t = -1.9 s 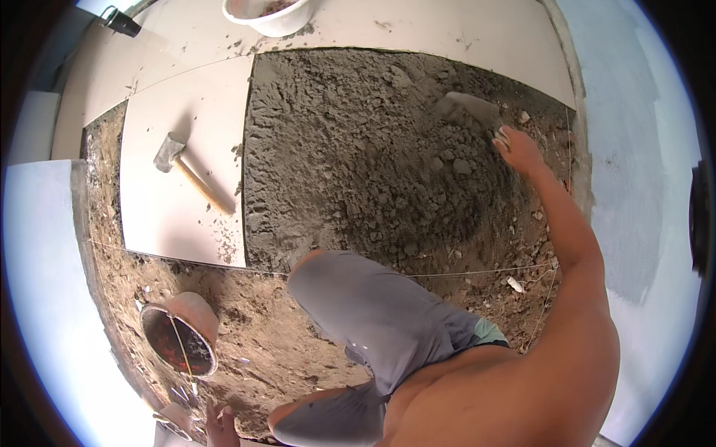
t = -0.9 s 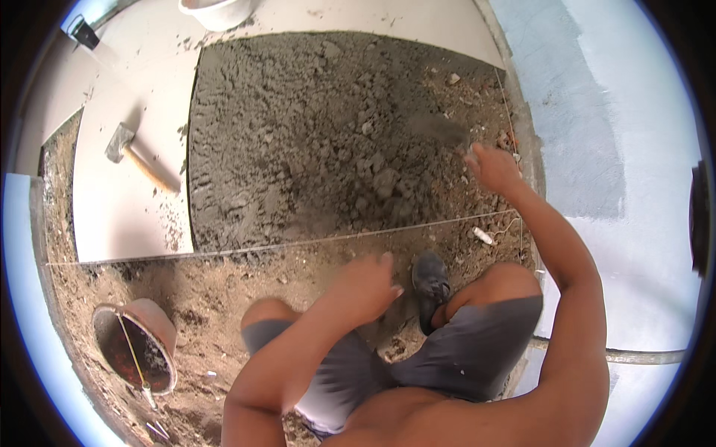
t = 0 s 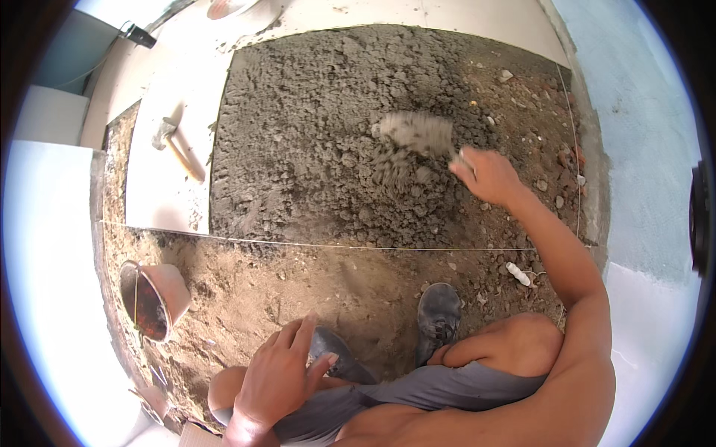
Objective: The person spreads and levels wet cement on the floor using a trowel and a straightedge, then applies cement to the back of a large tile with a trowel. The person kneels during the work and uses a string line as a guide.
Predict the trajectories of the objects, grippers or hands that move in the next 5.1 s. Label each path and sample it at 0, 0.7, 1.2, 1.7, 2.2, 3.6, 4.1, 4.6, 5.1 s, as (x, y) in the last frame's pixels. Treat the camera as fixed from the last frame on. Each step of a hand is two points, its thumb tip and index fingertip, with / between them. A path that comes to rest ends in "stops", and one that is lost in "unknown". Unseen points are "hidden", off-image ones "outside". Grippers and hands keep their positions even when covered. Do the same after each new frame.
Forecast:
steel trowel with wooden handle: (431, 140) (420, 175) (468, 172) (425, 218) (356, 212) (370, 216) (360, 220) (422, 204) (461, 218)
left hand: (335, 360)/(311, 316) (361, 387)/(350, 340) (352, 394)/(339, 348) (357, 399)/(347, 352) (348, 396)/(344, 358) (351, 388)/(349, 349) (362, 388)/(361, 349) (369, 393)/(359, 350) (364, 393)/(353, 347)
right hand: (457, 158)/(473, 157) (443, 194)/(455, 182) (485, 200)/(496, 188) (440, 221)/(443, 239) (375, 212)/(392, 207) (391, 215)/(409, 208) (394, 228)/(391, 219) (445, 210)/(465, 207) (480, 215)/(497, 209)

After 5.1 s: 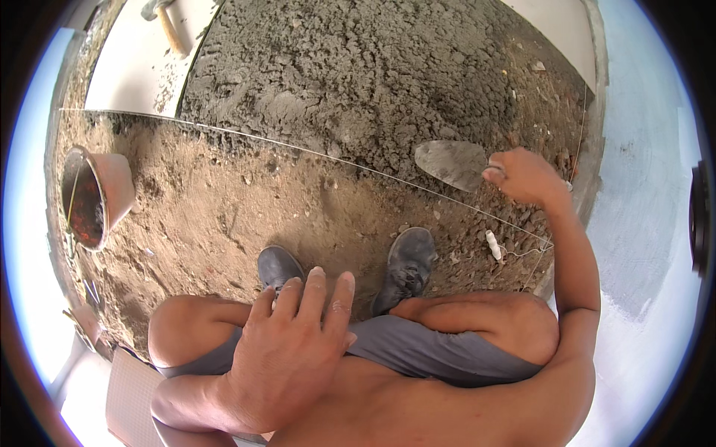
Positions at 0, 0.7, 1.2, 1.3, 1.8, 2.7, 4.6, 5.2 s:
steel trowel with wooden handle: (465, 167) (458, 107) (489, 24) (470, 11) outside outside outside (218, 58)
left hand: (346, 341)/(343, 280) (351, 331)/(345, 271) (350, 320)/(341, 262) (354, 316)/(347, 258) (347, 295)/(341, 240) (249, 252)/(205, 205) (74, 310)/(79, 284) (123, 397)/(134, 367)
right hand: (488, 170)/(502, 172) (480, 123)/(491, 123) (498, 41)/(504, 42) (481, 24)/(488, 24) (483, 8)/(491, 18) outside/(451, 2) outside (210, 47)/(212, 40)

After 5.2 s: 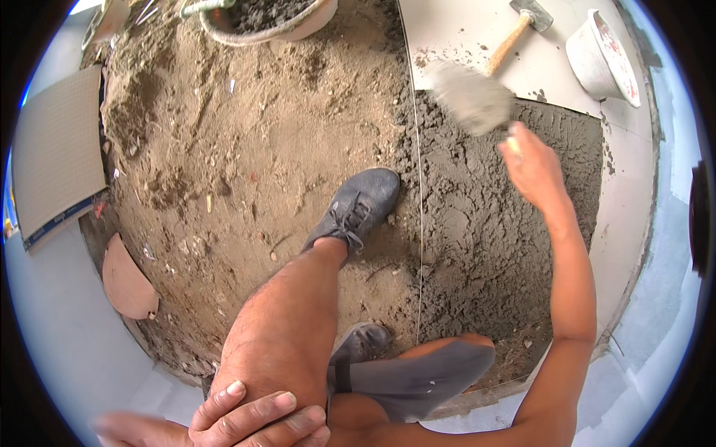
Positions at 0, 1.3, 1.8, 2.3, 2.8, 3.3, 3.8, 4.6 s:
steel trowel with wooden handle: (484, 110) (315, 127) (279, 111) stops
long metal straightedge: hidden hidden outside outside outside outside outside (607, 329)
left hand: outside/(314, 432) (334, 431)/(344, 409) (352, 327)/(413, 320) (388, 344)/(377, 299) (265, 386)/(256, 355) (323, 437)/(319, 414) outside (586, 320)/(598, 317)
right hand: (511, 139)/(516, 132) (362, 184)/(364, 164) (473, 363)/(476, 361) (402, 444)/(395, 437) outside outside outside (600, 347)/(612, 336)

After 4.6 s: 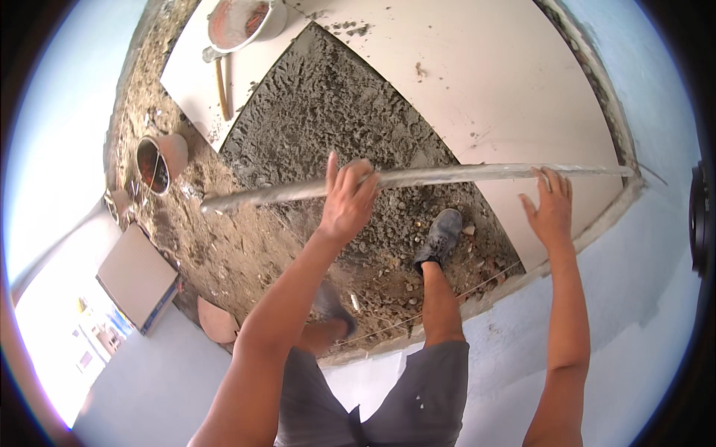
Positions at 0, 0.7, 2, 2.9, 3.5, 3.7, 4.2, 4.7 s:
long metal straightedge: (442, 174) (443, 86) (456, 60) (452, 53) (439, 104) (430, 81) (394, 67) (356, 77)
left hand: (374, 188)/(377, 178) (406, 81)/(405, 74) (398, 42)/(396, 36) (391, 36)/(388, 31) (375, 103)/(370, 97) (365, 77)/(362, 69) (326, 68)/(321, 62) (289, 97)/(281, 93)
right hand: (528, 194)/(537, 168) (522, 116)/(527, 108) (544, 112)/(550, 106) (535, 99)/(539, 93) (524, 119)/(526, 111) (520, 107)/(523, 99) (481, 79)/(481, 69) (429, 71)/(428, 62)

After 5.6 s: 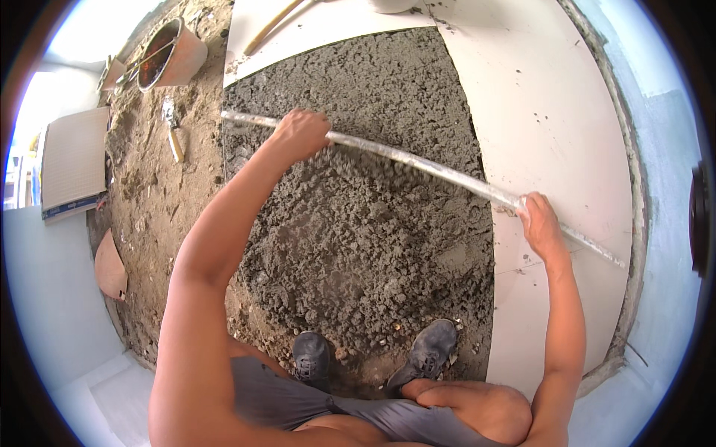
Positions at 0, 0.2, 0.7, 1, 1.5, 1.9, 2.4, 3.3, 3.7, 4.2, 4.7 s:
long metal straightedge: (434, 169) (431, 186) (426, 118) (417, 135) (424, 189) (427, 234) (428, 138) (413, 222) (434, 229) (401, 210) (397, 249)
left hand: (328, 146)/(321, 137) (334, 155)/(330, 142) (323, 87)/(322, 78) (310, 115)/(308, 109) (312, 172)/(311, 160) (307, 213)/(308, 199) (319, 96)/(325, 85) (299, 225)/(296, 214) (293, 231)/(290, 218) (285, 232)/(281, 219) (282, 278)/(276, 266)
right hand: (522, 212)/(525, 201) (528, 238)/(533, 226) (528, 182)/(532, 173) (528, 184)/(531, 174) (537, 229)/(540, 217) (530, 265)/(536, 253) (526, 208)/(530, 197) (531, 232)/(533, 220) (527, 234)/(531, 224) (515, 201)/(516, 188) (506, 227)/(505, 214)

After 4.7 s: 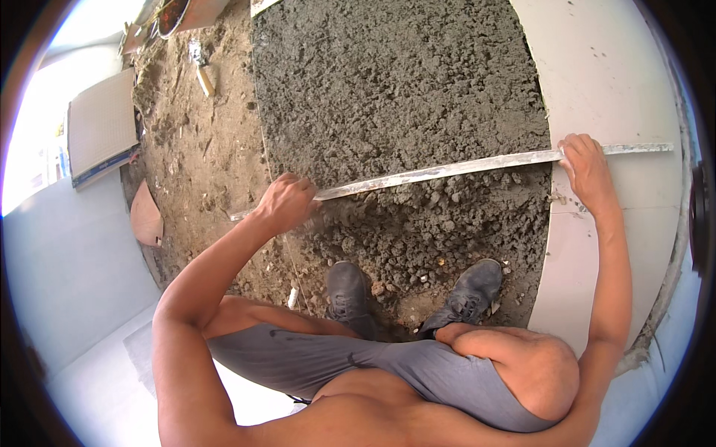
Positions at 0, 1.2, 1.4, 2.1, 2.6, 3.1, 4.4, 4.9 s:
long metal straightedge: (447, 170) (460, 191) (458, 202) (462, 197) (449, 144) (487, 56) (479, 63) (473, 169)
left hand: (318, 202)/(312, 190) (316, 210)/(314, 196) (306, 221)/(304, 208) (304, 214)/(299, 203) (317, 185)/(313, 174) (330, 81)/(325, 71) (329, 92)/(328, 81) (339, 188)/(337, 177)
right hand: (566, 161)/(565, 147) (564, 195)/(564, 181) (549, 205)/(550, 190) (548, 195)/(549, 186) (570, 130)/(569, 117) (577, 77)/(580, 68) (587, 78)/(587, 66) (596, 178)/(597, 161)

